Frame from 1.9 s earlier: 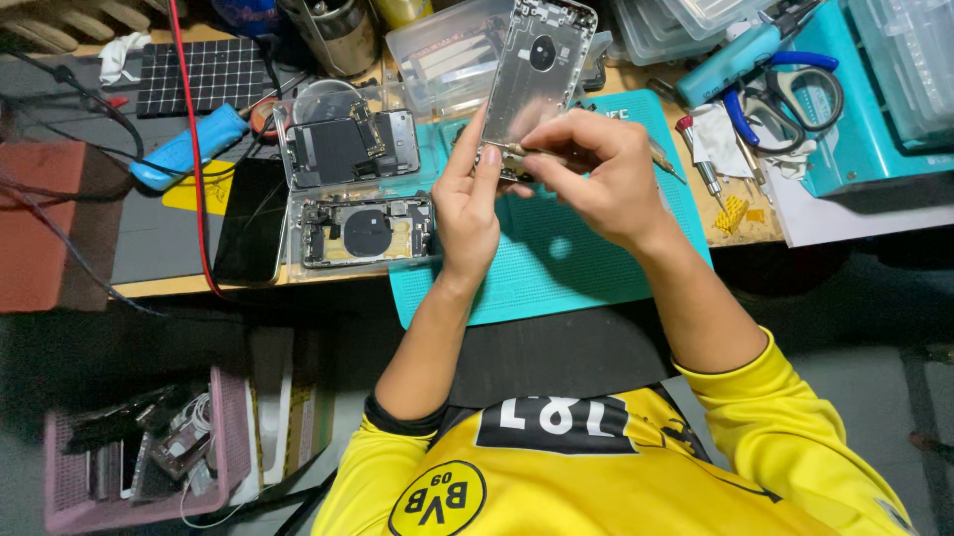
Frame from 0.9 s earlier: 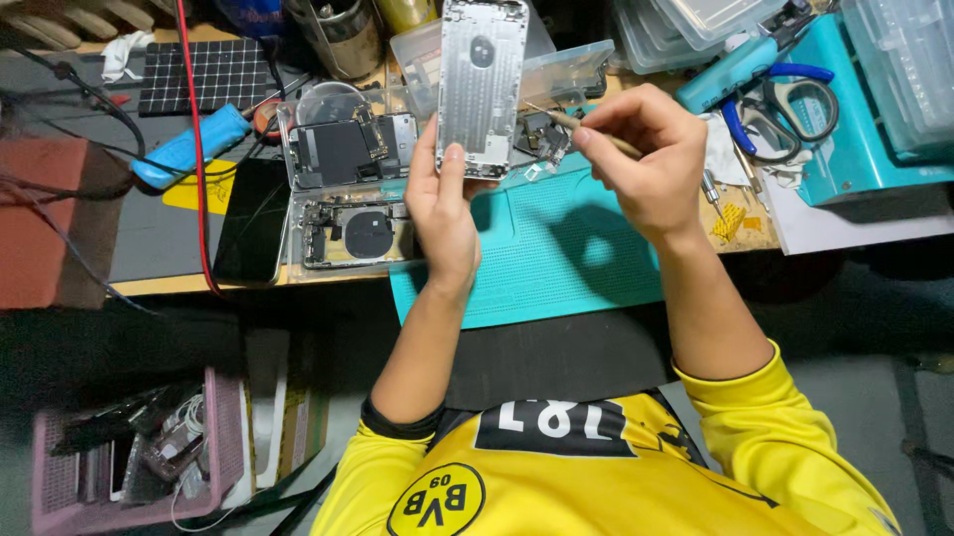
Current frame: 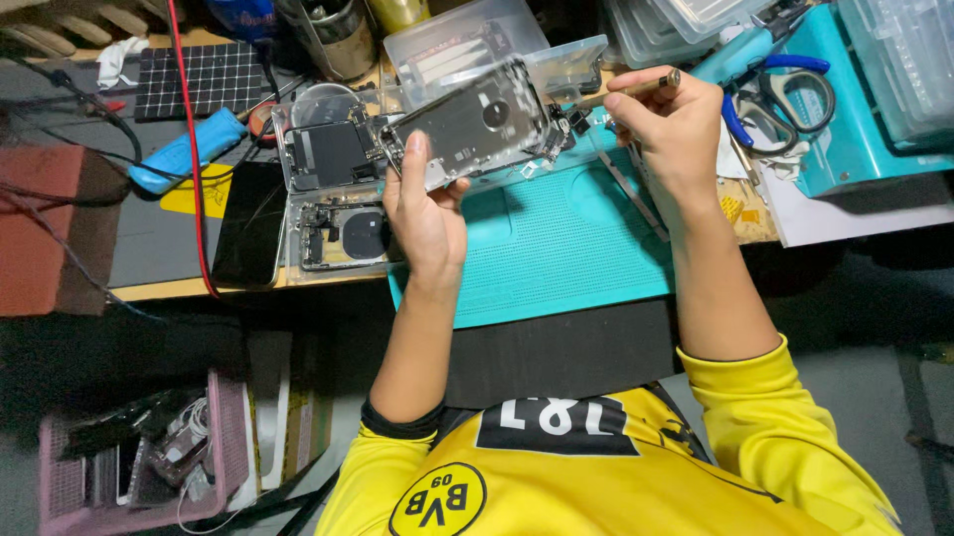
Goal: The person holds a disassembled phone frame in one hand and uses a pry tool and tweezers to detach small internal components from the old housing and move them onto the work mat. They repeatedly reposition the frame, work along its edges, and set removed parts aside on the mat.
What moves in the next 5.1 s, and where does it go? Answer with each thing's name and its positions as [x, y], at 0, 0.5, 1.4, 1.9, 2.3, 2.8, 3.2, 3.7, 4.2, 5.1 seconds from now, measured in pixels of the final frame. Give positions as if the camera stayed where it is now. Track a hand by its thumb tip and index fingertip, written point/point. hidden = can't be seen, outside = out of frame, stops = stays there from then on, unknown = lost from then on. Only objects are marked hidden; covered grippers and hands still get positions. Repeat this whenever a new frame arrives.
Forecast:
silver phone housing: [465, 128] [491, 179] [503, 204] [499, 215] [504, 206] [494, 186] [478, 177] [505, 163] [529, 176] [537, 177]
brass-handled screwdriver: [644, 88] [607, 80] [565, 132] [555, 153] [554, 140] [609, 171] [603, 183] stops
curved metal tweezers: hidden hidden hidden hidden hidden hidden [642, 147] [638, 113] [564, 144] [568, 144]
left hand: [411, 141]/[417, 132] [444, 147]/[472, 127] [458, 134]/[534, 141] [468, 139]/[540, 148] [466, 134]/[541, 136] [449, 137]/[507, 115] [429, 134]/[483, 120] [465, 145]/[474, 118] [517, 183]/[498, 113] [530, 194]/[505, 114]
right hand: [602, 87]/[604, 75] [584, 66]/[588, 66] [578, 135]/[586, 122] [569, 159]/[561, 143] [588, 141]/[581, 127] [633, 141]/[653, 143] [621, 159]/[642, 159] [636, 127]/[650, 112] [561, 148]/[562, 128] [559, 146]/[563, 134]

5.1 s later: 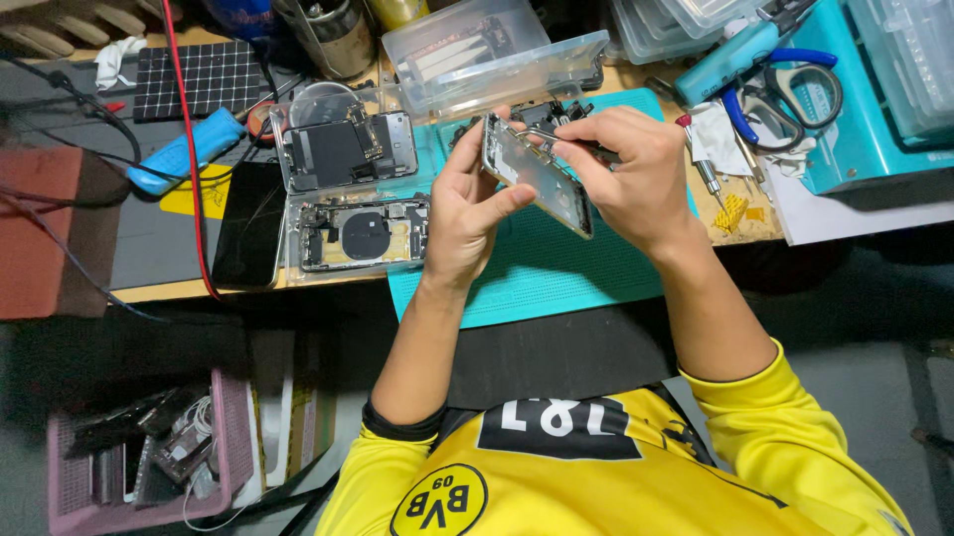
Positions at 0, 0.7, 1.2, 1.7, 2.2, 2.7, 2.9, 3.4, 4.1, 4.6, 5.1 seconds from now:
silver phone housing: [538, 176] [446, 147] [455, 150] [467, 154] [502, 166] [503, 165] [501, 165] [462, 154] [469, 154] [459, 161] [459, 161]
curved metal tweezers: [569, 141] [601, 136] [606, 130] [590, 133] [559, 152] [560, 152] [558, 152] [603, 145] [601, 148] [589, 151] [602, 135]
left hand: [531, 193]/[506, 112] [414, 142]/[413, 107] [417, 145]/[438, 108] [429, 145]/[445, 108] [483, 166]/[483, 110] [485, 166]/[485, 111] [484, 164]/[484, 111] [409, 141]/[443, 113] [436, 146]/[444, 108] [405, 167]/[449, 99] [401, 152]/[461, 104]
right hand: [560, 144]/[564, 132] [594, 136]/[596, 128] [599, 138]/[605, 125] [583, 141]/[586, 123] [556, 157]/[559, 146] [554, 156]/[559, 148] [553, 156]/[557, 146] [600, 146]/[605, 136] [601, 155]/[608, 145] [581, 159]/[586, 142] [599, 151]/[587, 109]

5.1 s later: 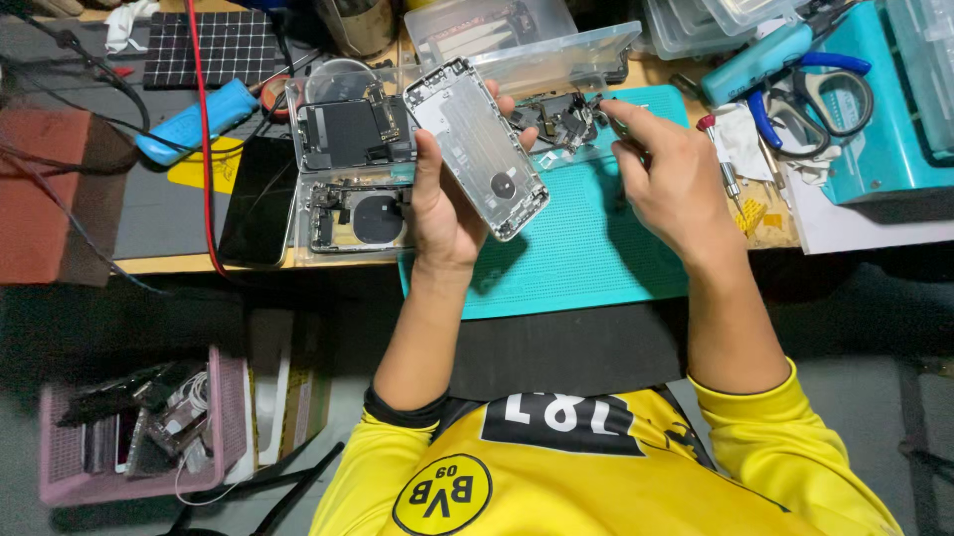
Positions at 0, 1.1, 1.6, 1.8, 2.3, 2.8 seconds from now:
silver phone housing: [475, 149] [467, 154] [476, 150] [514, 142] [542, 130] [546, 130]
curved metal tweezers: [620, 131] [616, 148] [625, 139] [621, 120] [623, 81] [680, 85]
left hand: [416, 136]/[479, 90] [399, 124]/[475, 85] [430, 138]/[406, 89] [498, 148]/[422, 77] [466, 146]/[402, 72] [525, 128]/[522, 49]
right hand: [616, 147]/[606, 103] [626, 165]/[603, 137] [548, 186]/[537, 170] [577, 141]/[568, 121] [578, 93]/[575, 71] [643, 73]/[659, 72]

